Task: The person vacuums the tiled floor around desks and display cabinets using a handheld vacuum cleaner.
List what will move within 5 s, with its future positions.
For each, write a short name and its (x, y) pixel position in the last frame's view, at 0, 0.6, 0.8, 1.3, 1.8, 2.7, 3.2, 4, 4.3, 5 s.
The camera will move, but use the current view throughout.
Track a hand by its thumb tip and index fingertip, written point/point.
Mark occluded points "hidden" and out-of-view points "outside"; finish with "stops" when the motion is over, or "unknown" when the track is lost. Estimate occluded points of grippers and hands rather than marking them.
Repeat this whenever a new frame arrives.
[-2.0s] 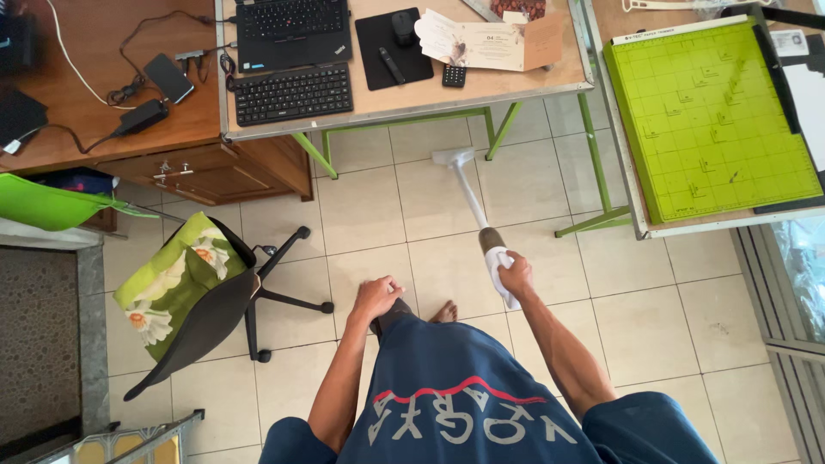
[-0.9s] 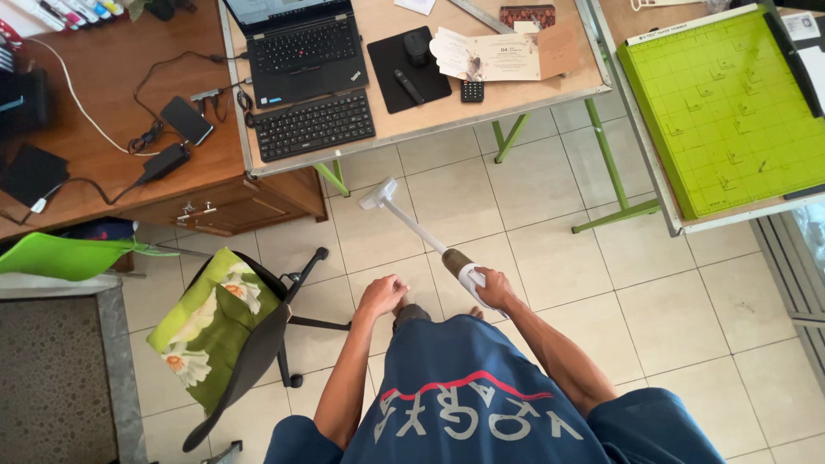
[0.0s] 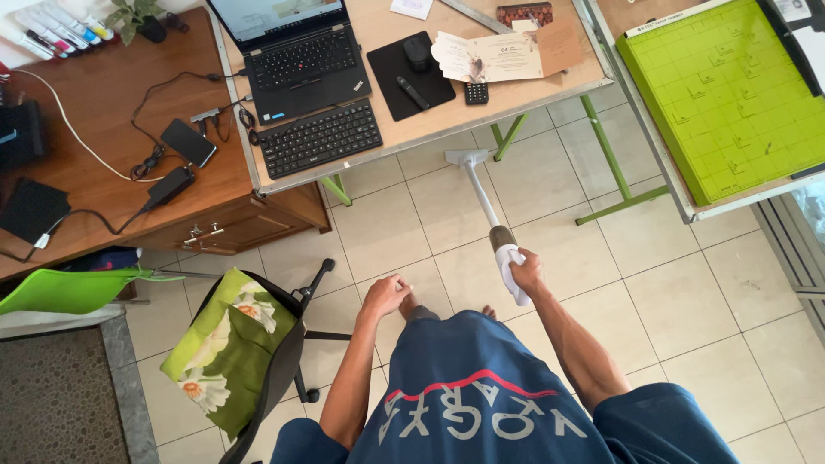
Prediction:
white handheld stick vacuum cleaner: (499, 232) (440, 243) (429, 253) (457, 250) (490, 248) (542, 236) (567, 215) (593, 171) (596, 164) (604, 208)
left hand: (411, 287)/(403, 288) (381, 286)/(374, 287) (378, 288)/(369, 288) (382, 283)/(374, 284) (389, 268)/(379, 274) (424, 249)/(417, 247) (465, 223)/(458, 222) (499, 194)/(490, 196) (501, 199)/(492, 199) (519, 206)/(510, 204)
right hand: (508, 258)/(517, 243) (459, 275)/(462, 256) (453, 283)/(454, 265) (472, 283)/(478, 265) (495, 280)/(508, 267) (538, 265)/(552, 257) (564, 243)/(576, 234) (592, 194)/(600, 185) (595, 187)/(604, 179) (607, 239)/(617, 231)

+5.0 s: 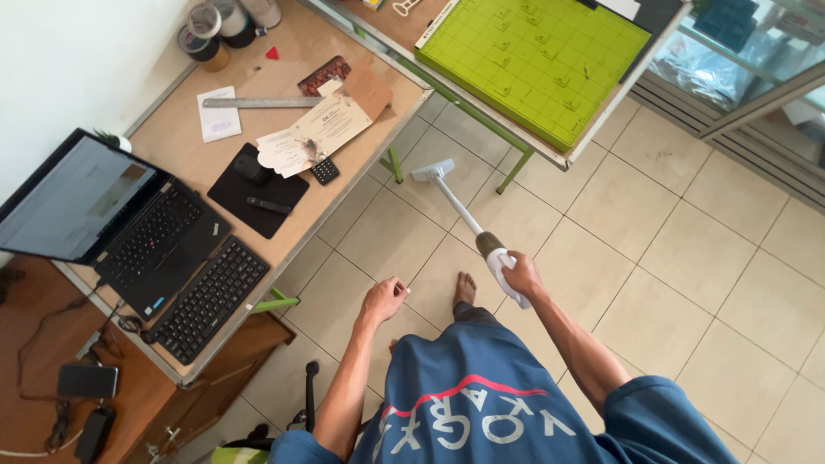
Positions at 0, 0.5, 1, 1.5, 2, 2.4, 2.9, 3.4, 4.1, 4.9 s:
white handheld stick vacuum cleaner: (485, 238) (497, 245) (483, 210) (465, 174) (442, 181) (442, 198) (456, 191) (492, 198) (480, 248) (421, 299)
left hand: (408, 291)/(401, 292) (412, 288)/(404, 289) (401, 284)/(394, 280) (394, 275)/(388, 274) (384, 280)/(378, 279) (389, 282)/(381, 281) (389, 285)/(382, 284) (400, 286)/(393, 284) (375, 312)/(372, 309) (314, 370)/(312, 367)
right hand: (503, 267)/(508, 251) (512, 276)/(519, 259) (493, 236)/(501, 222) (472, 193)/(479, 179) (454, 201)/(457, 187) (460, 217)/(460, 204) (469, 211)/(473, 196) (497, 219)/(506, 206) (480, 271)/(494, 260) (426, 326)/(439, 310)

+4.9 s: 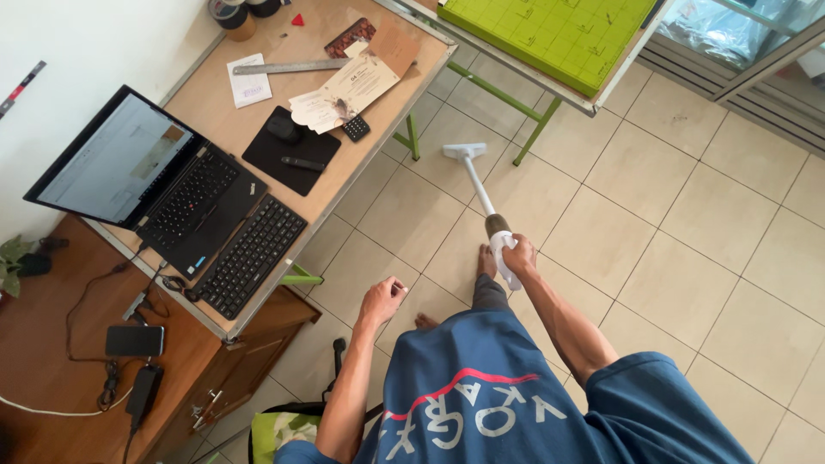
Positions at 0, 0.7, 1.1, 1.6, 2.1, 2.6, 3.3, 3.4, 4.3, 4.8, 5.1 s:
white handheld stick vacuum cleaner: (495, 220) (481, 262) (478, 309) (502, 352) (538, 327) (523, 328) (440, 351) (427, 352) (367, 340) (401, 311) (440, 296)
left hand: (405, 289)/(401, 289) (403, 333)/(398, 332) (433, 373)/(429, 371) (489, 432)/(483, 431) (531, 454)/(525, 454) outside outside outside (392, 457)/(387, 457) (410, 432)/(404, 431) (429, 425)/(422, 424)
right hand: (504, 243)/(513, 230) (498, 291)/(503, 273) (510, 333)/(502, 312) (542, 364)/(526, 344) (572, 346)/(562, 325) (557, 345)/(546, 325) (472, 363)/(461, 344) (458, 363)/(447, 344) (394, 344)/(383, 327) (426, 322)/(419, 303) (463, 308)/(459, 288)

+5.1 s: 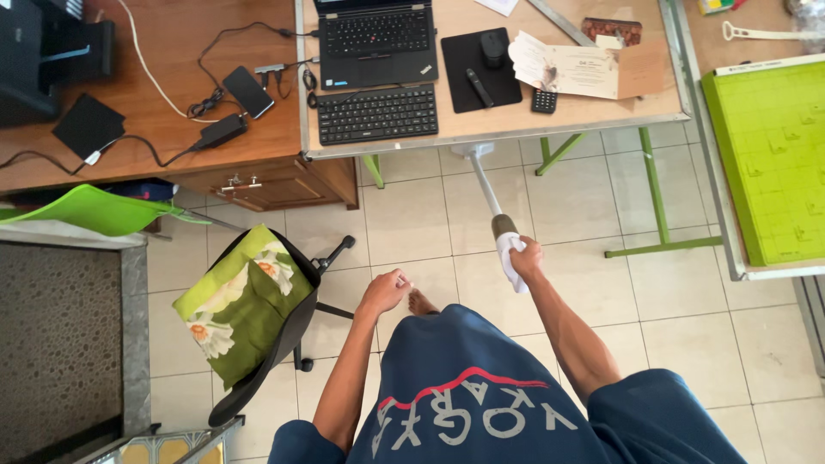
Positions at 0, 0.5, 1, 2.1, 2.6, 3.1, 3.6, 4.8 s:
white handheld stick vacuum cleaner: (501, 222) (529, 257) (488, 277) (523, 323) (569, 329) (543, 300) (525, 259) (566, 224)
left hand: (411, 286)/(404, 283) (430, 317)/(421, 314) (429, 338)/(421, 337) (442, 380)/(435, 381) (470, 373)/(461, 373) (469, 358)/(462, 355) (463, 325)/(457, 323) (485, 267)/(480, 267)
right hand: (509, 245)/(519, 231) (533, 282)/(545, 269) (505, 308)/(509, 290) (541, 359)/(545, 339) (578, 366)/(584, 346) (558, 334)/(562, 315) (536, 287)/(538, 270) (578, 254)/(584, 238)

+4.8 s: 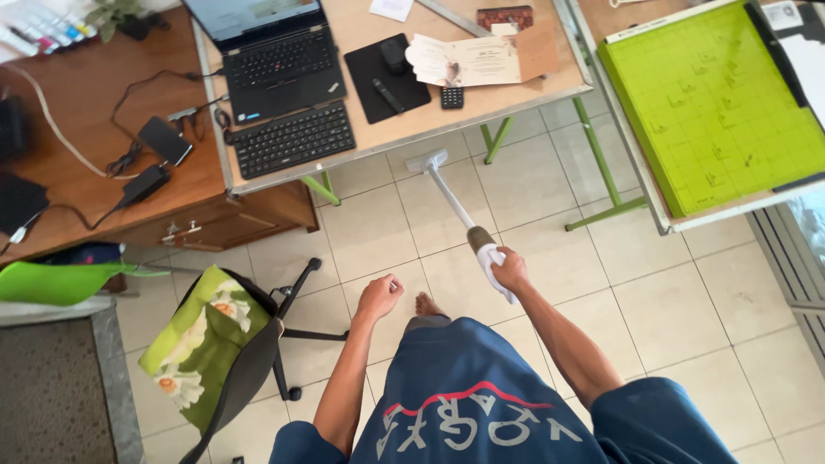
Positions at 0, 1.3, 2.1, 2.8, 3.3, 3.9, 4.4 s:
white handheld stick vacuum cleaner: (477, 233) (496, 215) (583, 273) (589, 223) (622, 273) (614, 238) (636, 253)
left hand: (402, 289)/(399, 288) (454, 301)/(449, 299) (515, 294)/(506, 290) (514, 285)/(506, 281) (533, 278)/(525, 273) (551, 272)/(541, 266) (556, 263)/(547, 260)
right hand: (491, 261)/(496, 244) (510, 240)/(509, 224) (605, 309)/(605, 293) (604, 247)/(605, 233) (645, 308)/(645, 293) (627, 265)/(629, 250) (655, 281)/(654, 269)

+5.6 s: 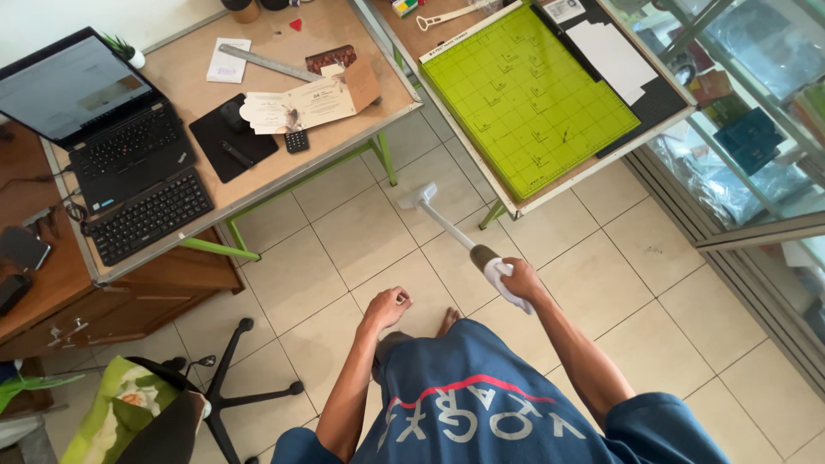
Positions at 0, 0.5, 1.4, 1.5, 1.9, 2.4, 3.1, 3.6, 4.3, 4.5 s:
white handheld stick vacuum cleaner: (480, 253) (476, 309) (352, 287) (345, 284) (324, 297) (339, 343) (411, 361) (395, 363) (315, 319) (297, 323)
left hand: (412, 302)/(405, 299) (379, 337)/(373, 335) (295, 413)/(291, 405) (286, 419)/(281, 413) (264, 432)/(260, 425) (283, 436)/(280, 427) (291, 435)/(287, 428) (284, 436)/(283, 427) (246, 437)/(245, 430) (234, 440)/(232, 433)
right hand: (501, 273)/(501, 256) (507, 341)/(505, 322) (367, 306)/(371, 286) (357, 301)/(362, 282) (340, 316)/(345, 295) (362, 363)/(363, 341) (428, 396)/(438, 371) (416, 398)/(422, 373) (331, 340)/(338, 319) (314, 342)/(318, 321)

